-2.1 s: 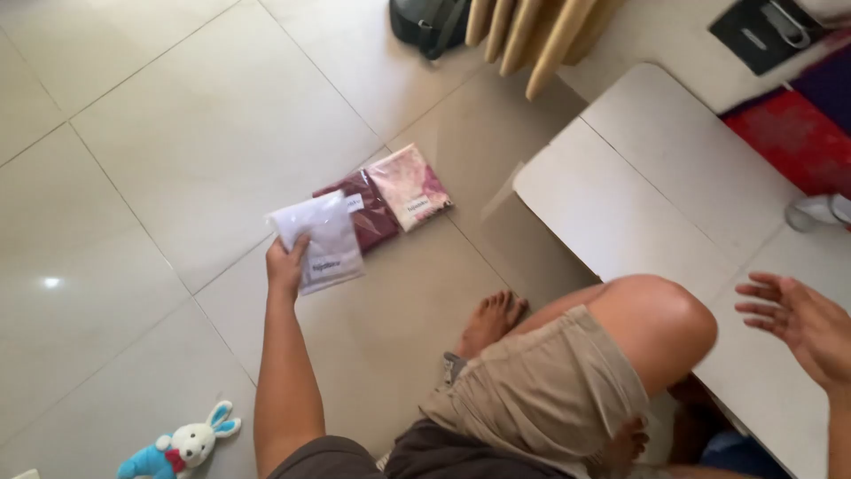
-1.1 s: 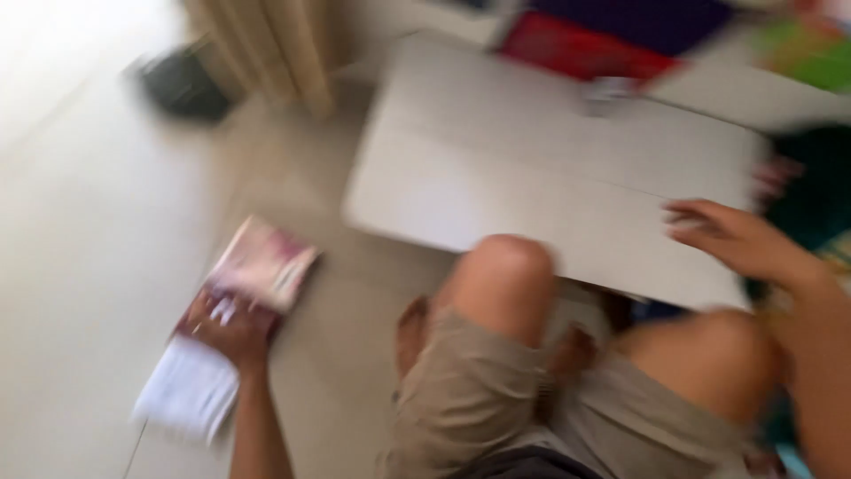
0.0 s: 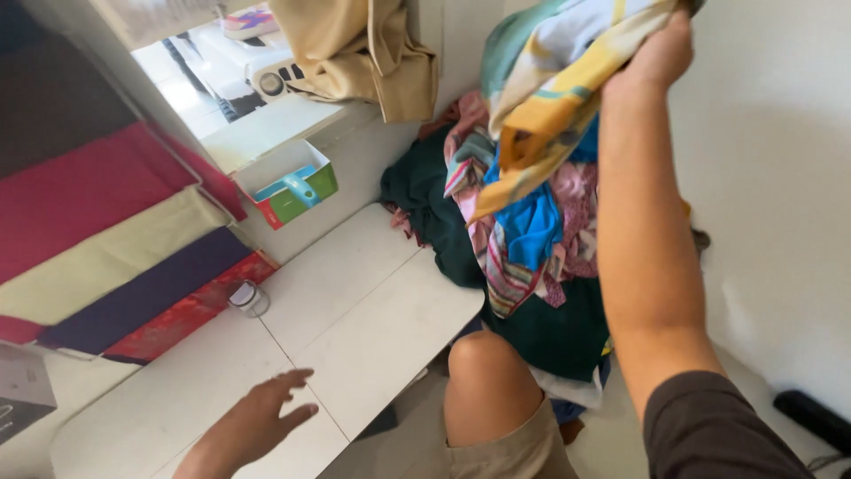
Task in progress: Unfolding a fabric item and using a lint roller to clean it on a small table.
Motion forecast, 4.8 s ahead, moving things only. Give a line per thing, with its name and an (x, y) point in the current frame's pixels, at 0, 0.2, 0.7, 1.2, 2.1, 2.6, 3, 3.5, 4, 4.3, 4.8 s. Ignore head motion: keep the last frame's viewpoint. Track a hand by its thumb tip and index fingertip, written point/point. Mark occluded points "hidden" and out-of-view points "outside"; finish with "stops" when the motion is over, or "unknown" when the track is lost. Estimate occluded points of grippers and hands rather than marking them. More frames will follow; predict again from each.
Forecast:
yellow and green patterned scarf: (565, 73) (495, 69) (219, 436) (183, 427) (199, 403) (193, 392) (214, 376) (273, 342) (205, 434) (226, 421) (252, 383)
left hand: (313, 409)/(310, 380) (316, 388)/(293, 315) (191, 384)/(196, 358) (187, 360)/(168, 344) (44, 385)/(54, 369) outside outside (26, 434)/(29, 430) (173, 389)/(167, 374) (207, 387)/(195, 365) (196, 414)/(191, 405)
right hand: (635, 5)/outside (528, 56)/(501, 45) (191, 284)/(215, 224) (164, 346)/(160, 337) (253, 278)/(267, 257) (273, 238)/(290, 230) (294, 213)/(323, 205) (389, 161)/(404, 164) (173, 385)/(168, 337) (197, 337)/(195, 334) (277, 257)/(268, 230)

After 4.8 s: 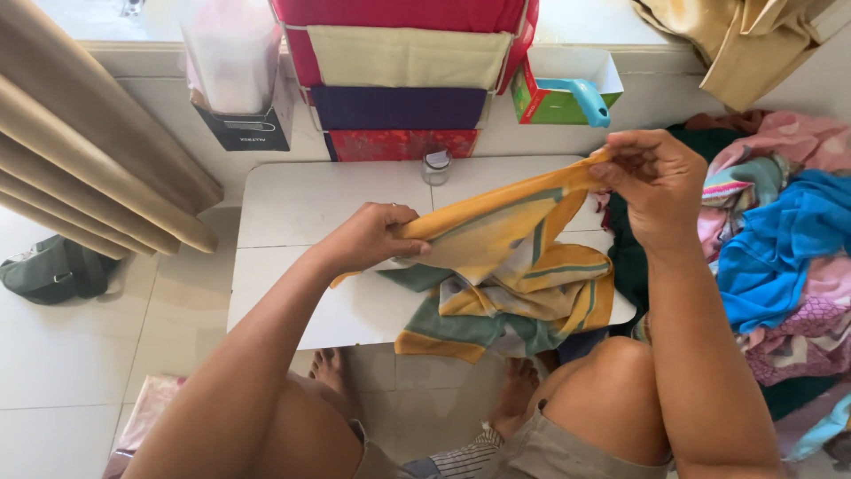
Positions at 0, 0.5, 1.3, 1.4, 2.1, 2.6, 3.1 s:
yellow and green patterned scarf: (508, 266) (493, 259) (490, 258) (490, 258) (517, 251) (552, 268) (496, 295)
left hand: (423, 251)/(417, 240) (405, 208)/(399, 196) (400, 213)/(399, 209) (400, 214)/(397, 209) (401, 254)/(385, 238) (345, 184)/(335, 171) (504, 226)/(497, 198)
right hand: (598, 172)/(615, 142) (602, 156)/(611, 140) (617, 152)/(623, 142) (618, 147)/(619, 143) (707, 121)/(697, 115) (765, 127)/(759, 124) (490, 191)/(487, 188)

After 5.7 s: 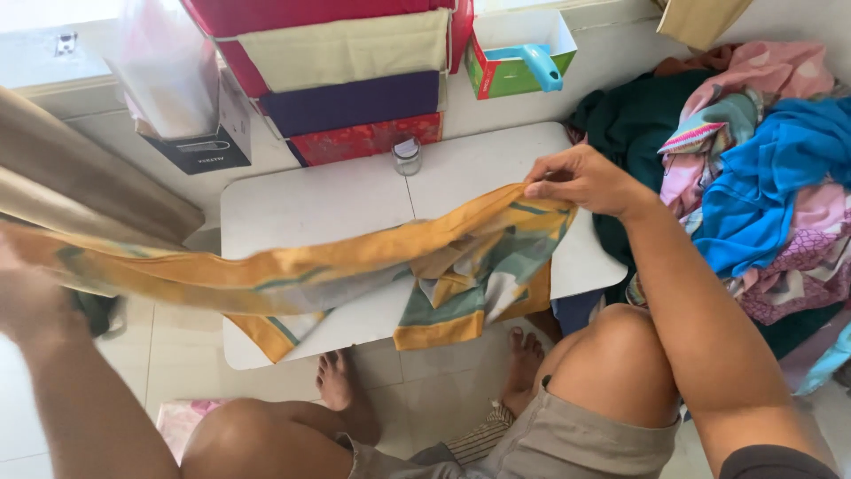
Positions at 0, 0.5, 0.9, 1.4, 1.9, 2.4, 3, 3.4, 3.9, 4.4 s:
yellow and green patterned scarf: (399, 266) (429, 281) (417, 269) (336, 244) (359, 236) (446, 255) (454, 242) (421, 256) (425, 268) (411, 270)
left hand: (30, 220)/(29, 214) (445, 243)/(423, 212) (378, 207)/(365, 191) (178, 163)/(163, 175) (196, 174)/(182, 191) (316, 270)/(313, 268) (265, 181)/(283, 186) (334, 186)/(334, 186) (412, 219)/(411, 214) (402, 223)/(401, 216)
right hand: (527, 195)/(527, 195) (441, 223)/(441, 224) (452, 228)/(447, 223) (462, 224)/(470, 223) (514, 159)/(514, 152) (621, 148)/(609, 156) (620, 96)/(618, 99) (495, 155)/(495, 154) (428, 215)/(428, 219) (415, 214)/(413, 223)

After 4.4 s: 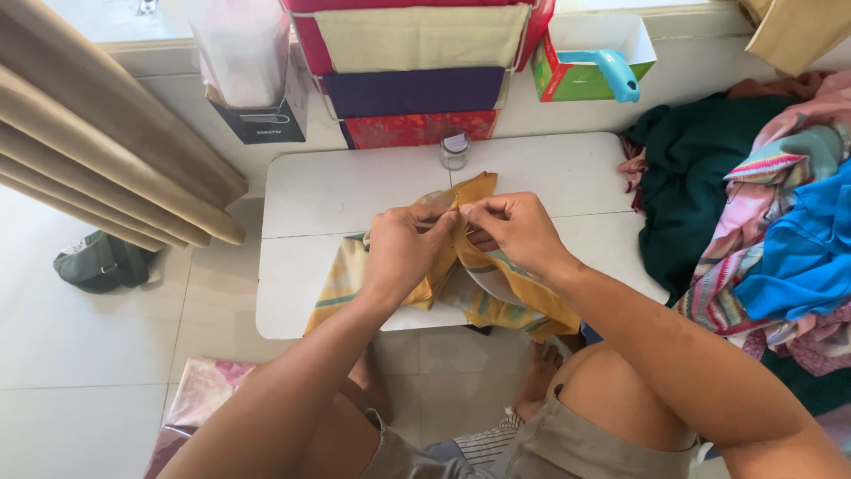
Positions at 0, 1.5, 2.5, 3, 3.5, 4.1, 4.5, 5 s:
yellow and green patterned scarf: (455, 269) (442, 259) (392, 290) (360, 261) (363, 280) (368, 262) (368, 263) (437, 236)
left hand: (453, 220)/(452, 214) (431, 289)/(438, 269) (152, 152)/(163, 145) (152, 138)/(160, 137) (149, 165)/(155, 164) (158, 166)/(162, 163) (148, 174)/(153, 170) (199, 190)/(206, 187)
right hand: (466, 213)/(462, 221) (499, 273)/(486, 263) (584, 367)/(576, 333) (546, 327)/(537, 309) (548, 328)/(552, 317) (555, 268)/(558, 250) (558, 279)/(560, 267) (625, 164)/(675, 108)

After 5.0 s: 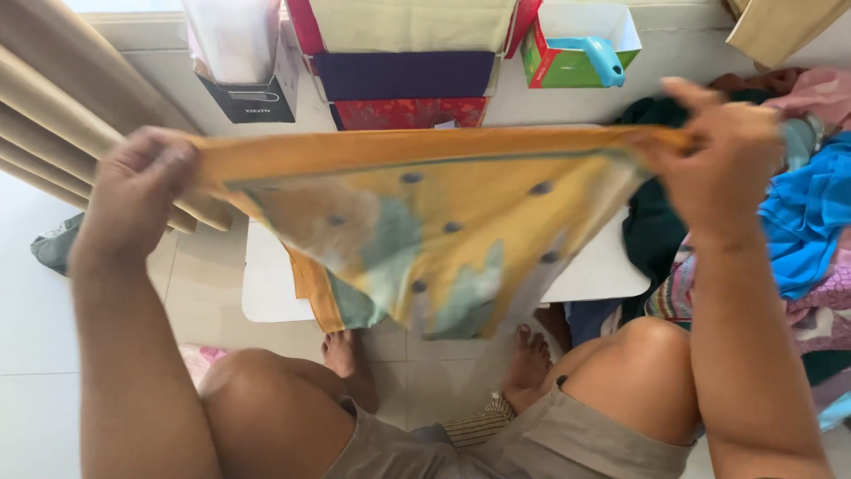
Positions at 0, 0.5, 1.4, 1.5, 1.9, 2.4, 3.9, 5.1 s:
yellow and green patterned scarf: (428, 220) (437, 318) (447, 233) (450, 234) (452, 247) (449, 234) stops
blue-handled lint roller: (597, 53) (597, 53) (597, 53) (597, 53) (597, 53) (597, 53) (639, 27) (560, 157)
left hand: (184, 162)/(192, 160) (136, 304)/(141, 315) (314, 162)/(316, 165) (319, 164)/(322, 166) (326, 168)/(323, 170) (384, 210)/(368, 181) (370, 219)/(367, 193) (343, 260)/(338, 257)
right hand: (616, 141)/(667, 85) (721, 280)/(732, 268) (577, 163)/(572, 136) (577, 159)/(572, 133) (554, 166)/(549, 149) (509, 195)/(527, 167) (643, 57)/(657, 7) (577, 179)/(580, 157)

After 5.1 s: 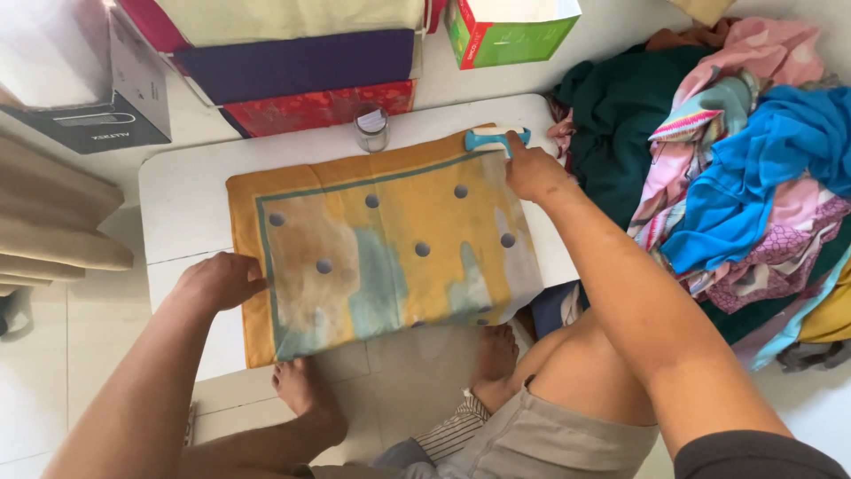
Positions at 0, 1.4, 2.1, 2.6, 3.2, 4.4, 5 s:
blue-handled lint roller: (492, 140) (488, 240) (435, 290) (467, 275) (498, 268) (450, 291) (470, 256)
left hand: (263, 286)/(258, 281) (269, 290)/(263, 279) (263, 318)/(257, 293) (260, 310)/(256, 290) (257, 302)/(256, 289) (260, 300)/(263, 269) (240, 289)/(251, 281)
right hand: (512, 162)/(513, 137) (519, 253)/(514, 235) (484, 282)/(452, 278) (519, 272)/(484, 264) (550, 270)/(516, 254) (497, 290)/(471, 279) (528, 255)/(495, 245)

